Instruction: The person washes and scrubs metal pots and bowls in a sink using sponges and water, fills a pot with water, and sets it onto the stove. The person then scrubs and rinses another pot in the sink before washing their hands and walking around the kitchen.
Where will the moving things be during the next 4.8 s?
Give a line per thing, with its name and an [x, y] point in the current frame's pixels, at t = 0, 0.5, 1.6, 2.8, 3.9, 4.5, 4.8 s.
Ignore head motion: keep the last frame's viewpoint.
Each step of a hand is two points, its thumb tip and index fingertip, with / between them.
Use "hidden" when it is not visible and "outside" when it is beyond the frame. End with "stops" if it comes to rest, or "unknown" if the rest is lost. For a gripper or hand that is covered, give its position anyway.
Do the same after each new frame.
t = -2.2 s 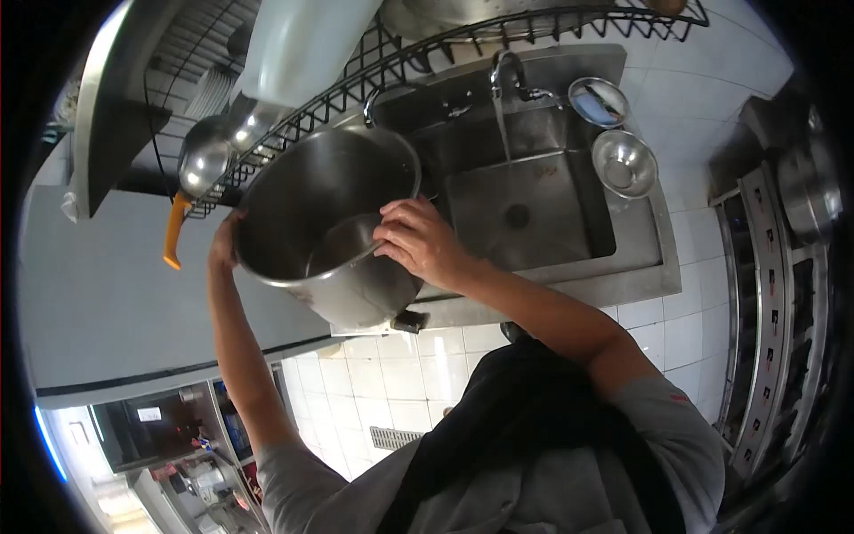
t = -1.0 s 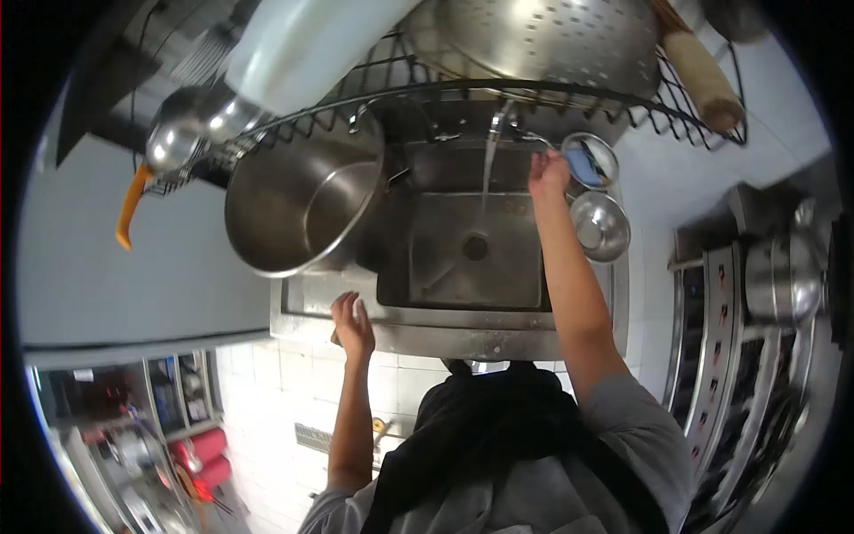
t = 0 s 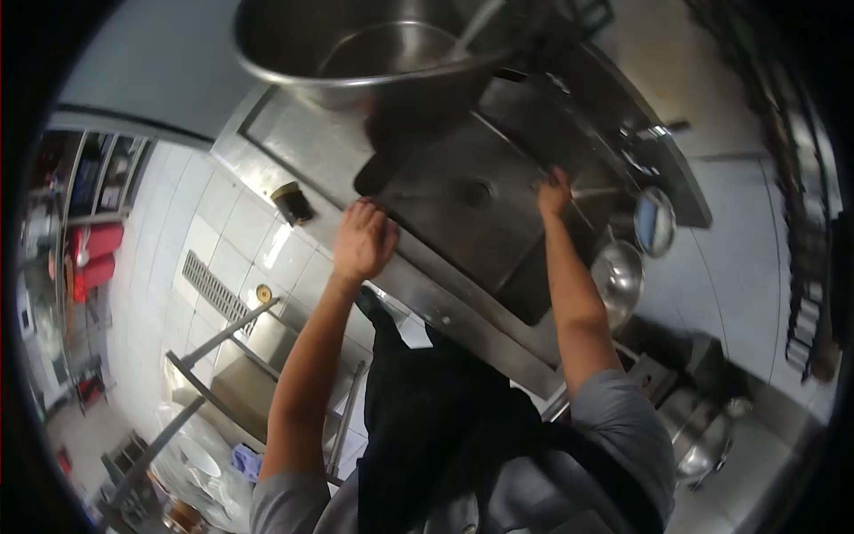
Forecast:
dark and yellow scouring sponge: [292, 203] [292, 203] [292, 203] [292, 203] [292, 204] [197, 236] [157, 249]
clump of food scraps: hidden hidden hidden hidden [434, 307] [225, 229] hidden
left hand: [391, 222]/[388, 207] [387, 222]/[384, 206] [382, 224]/[380, 209] [383, 222]/[381, 209] [286, 202]/[260, 185] [174, 244]/[181, 216] [146, 253]/[149, 238]
right hand: [543, 171]/[558, 163] [479, 193]/[488, 183] [474, 198]/[475, 196] [412, 190]/[408, 182] [430, 287]/[420, 285] [210, 209]/[211, 213] [151, 218]/[157, 208]

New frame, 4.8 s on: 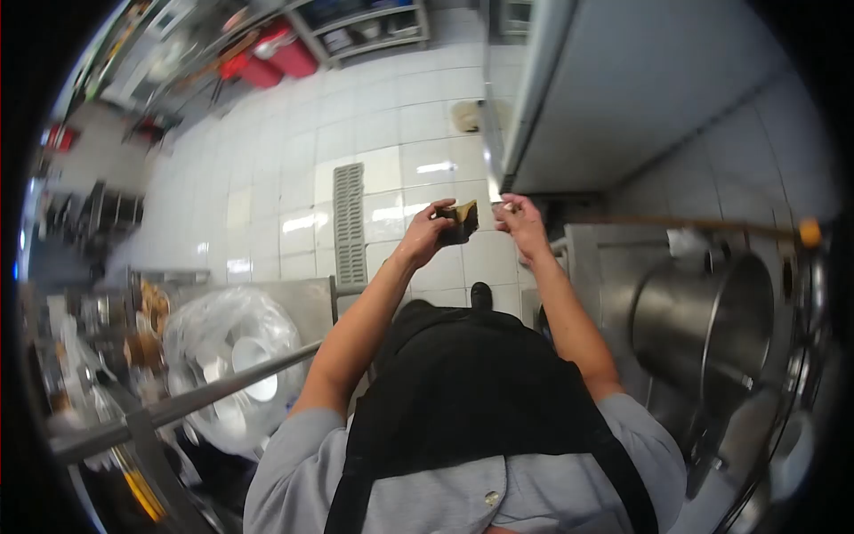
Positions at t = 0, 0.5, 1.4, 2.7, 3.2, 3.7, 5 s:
dark and yellow scouring sponge: [458, 223] [339, 171] [253, 119] hidden hidden hidden hidden
left hand: [450, 215]/[456, 200] [323, 160]/[346, 148] [243, 225]/[250, 223] [249, 213]/[256, 212] [279, 174]/[283, 166] [321, 144]/[328, 147] [476, 164]/[475, 163]
right hand: [494, 206]/[498, 197] [350, 177]/[337, 158] [253, 111]/[249, 121] [125, 303]/[129, 306] [203, 240]/[204, 242] [248, 264]/[251, 264] [543, 415]/[549, 407]

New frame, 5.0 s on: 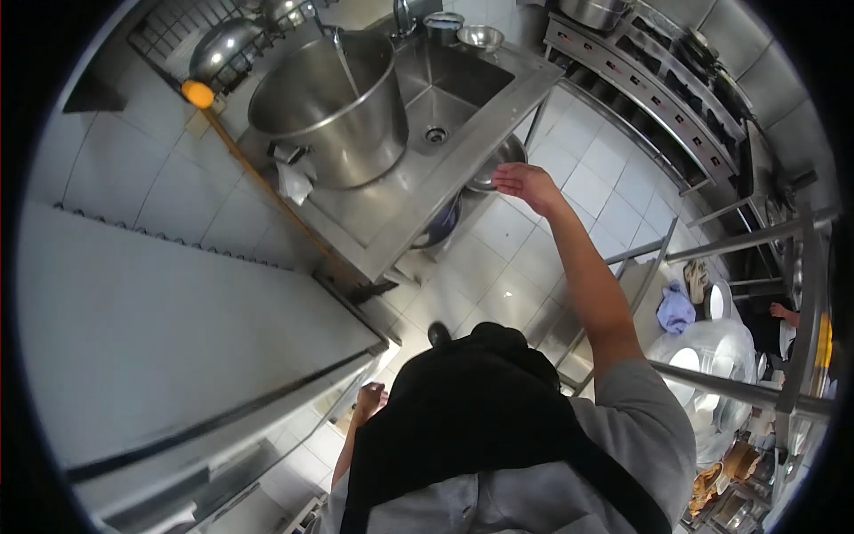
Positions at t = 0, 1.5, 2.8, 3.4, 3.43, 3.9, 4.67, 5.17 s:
left hand: [384, 383]/[383, 384] [436, 186]/[415, 171] stops
right hand: [509, 164]/[499, 165] [397, 51]/[393, 53] [417, 33]/[417, 33] [406, 36]/[409, 36] [406, 39]/[408, 38] [393, 69]/[388, 62] [412, 20]/[414, 24] [404, 29]/[405, 31]

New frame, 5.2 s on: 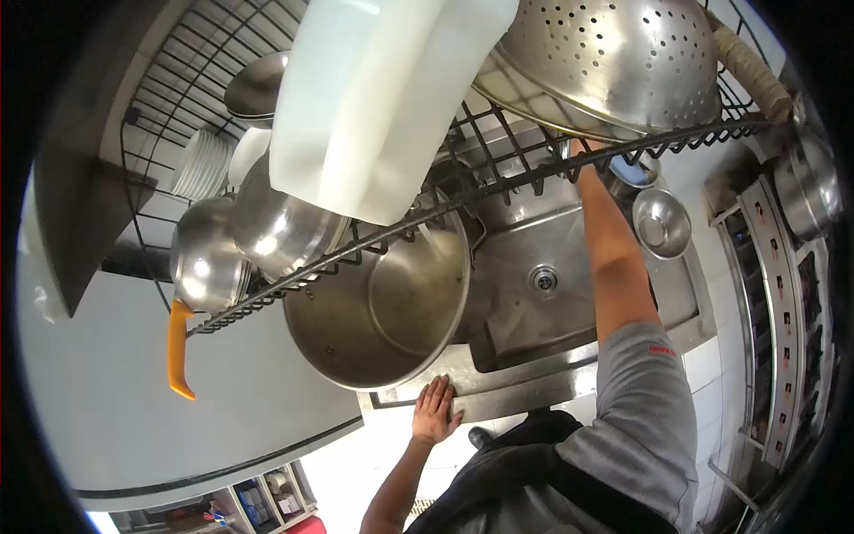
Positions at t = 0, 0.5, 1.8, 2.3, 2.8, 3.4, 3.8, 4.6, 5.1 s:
left hand: [460, 410]/[451, 383] [459, 410]/[449, 385] [462, 421]/[458, 405] [604, 432]/[610, 420] [674, 418]/[678, 408] [744, 382]/[745, 377] [752, 388]/[751, 383] [744, 368]/[742, 363] [787, 385]/[786, 381]
right hand: [574, 128]/[576, 131] [522, 264]/[522, 264] outside unknown

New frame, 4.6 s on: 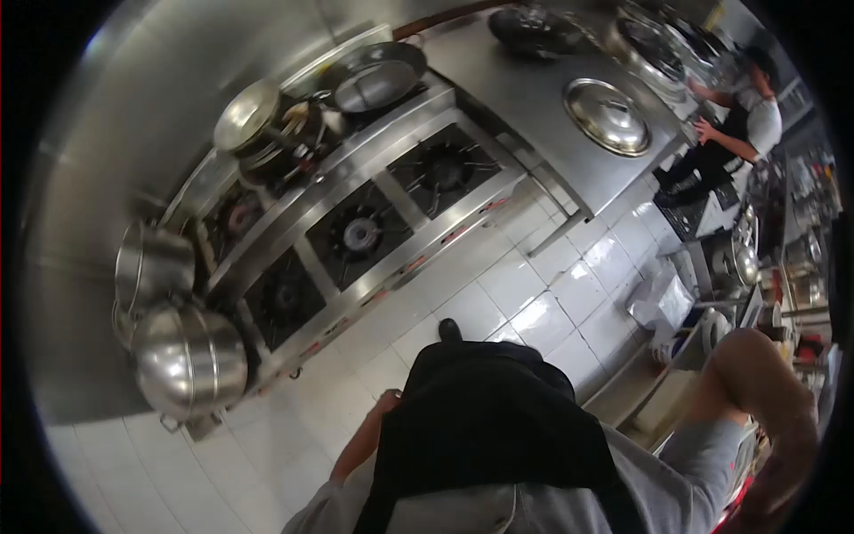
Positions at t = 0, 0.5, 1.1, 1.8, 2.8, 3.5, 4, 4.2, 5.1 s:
round steel wok lid: [606, 116] [606, 116] [617, 124] [425, 47] [364, 75] [372, 69] stops
left hand: [407, 393]/[404, 392] [397, 315]/[395, 315] [426, 318]/[424, 324] [424, 306]/[424, 309] [416, 349]/[421, 351] [424, 313]/[422, 316] [422, 274]/[419, 275] [418, 262]/[415, 261] [430, 291]/[430, 297]
right hand: [732, 513]/[746, 506] [614, 114]/[608, 113] [631, 110]/[630, 110] [412, 22]/[416, 22] [345, 61]/[356, 59] [452, 109]/[454, 105] [573, 166]/[572, 164] [595, 195]/[597, 196] [604, 291]/[601, 292]

